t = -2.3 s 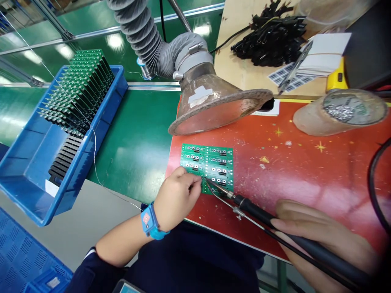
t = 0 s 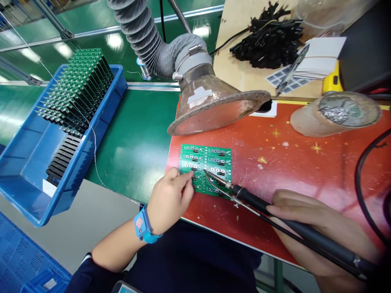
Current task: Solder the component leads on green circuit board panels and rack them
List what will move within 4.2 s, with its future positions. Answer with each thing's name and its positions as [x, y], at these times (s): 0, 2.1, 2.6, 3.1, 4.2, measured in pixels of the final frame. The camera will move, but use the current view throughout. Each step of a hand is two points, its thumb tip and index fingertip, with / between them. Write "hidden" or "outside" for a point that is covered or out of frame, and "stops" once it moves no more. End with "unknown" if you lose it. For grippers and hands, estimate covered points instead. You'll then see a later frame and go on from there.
black soldering iron: [286, 221] hidden hidden [291, 201] hidden
thin silver solder wire: [96, 166] [96, 162] [97, 159] stops
left hand: [189, 180]/[195, 172] [192, 155]/[193, 159] [194, 154]/[196, 158] [197, 159]/[199, 162] [187, 166]/[193, 162]

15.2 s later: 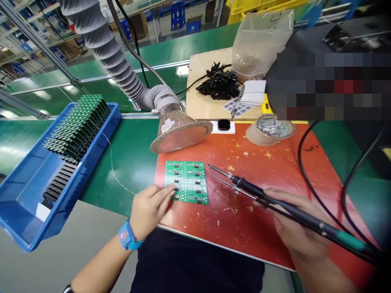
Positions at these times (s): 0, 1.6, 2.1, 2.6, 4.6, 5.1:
black soldering iron: [286, 207] [282, 209] [281, 212] [282, 216] hidden [283, 224]
thin silver solder wire: [111, 159] [121, 146] [122, 148] [124, 150] [122, 156] [122, 155]
left hand: [168, 194]/[173, 186] [191, 184]/[191, 180] [193, 187]/[192, 184] [195, 192]/[194, 189] [198, 213]/[200, 204] [195, 213]/[199, 205]
right hand: [268, 201]/[264, 193] [255, 203]/[251, 193] [262, 208]/[254, 200] [269, 215]/[262, 208] unknown

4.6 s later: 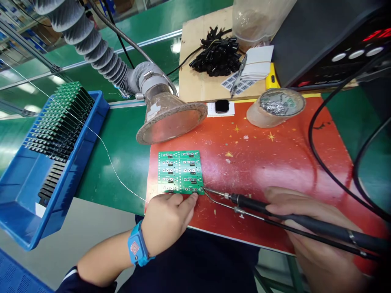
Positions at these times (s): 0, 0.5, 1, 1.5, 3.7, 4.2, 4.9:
black soldering iron: hidden [286, 217] [266, 196] [252, 181] hidden hidden [250, 185]
thin silver solder wire: [107, 151] [108, 151] [96, 158] [92, 145] [100, 140] [88, 157] [87, 153]
left hand: [193, 205]/[196, 195] [190, 205]/[195, 196] [164, 196]/[173, 182] [163, 170]/[166, 165] [176, 181]/[176, 176] [161, 183]/[168, 169] [155, 184]/[161, 175]

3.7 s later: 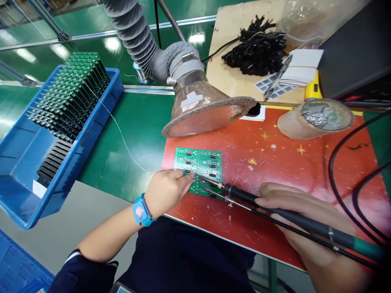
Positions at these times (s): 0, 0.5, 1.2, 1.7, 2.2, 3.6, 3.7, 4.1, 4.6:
black soldering iron: hidden hidden [285, 199] [280, 198] [282, 216] [281, 237] [281, 238] [283, 243] [281, 237]
thin silver solder wire: [116, 124] [103, 140] [103, 136] stops
left hand: [195, 181]/[192, 175] [179, 181]/[188, 167] [173, 181]/[181, 172] [177, 187]/[180, 179] [180, 197]/[183, 192] [184, 199]/[187, 192] stops

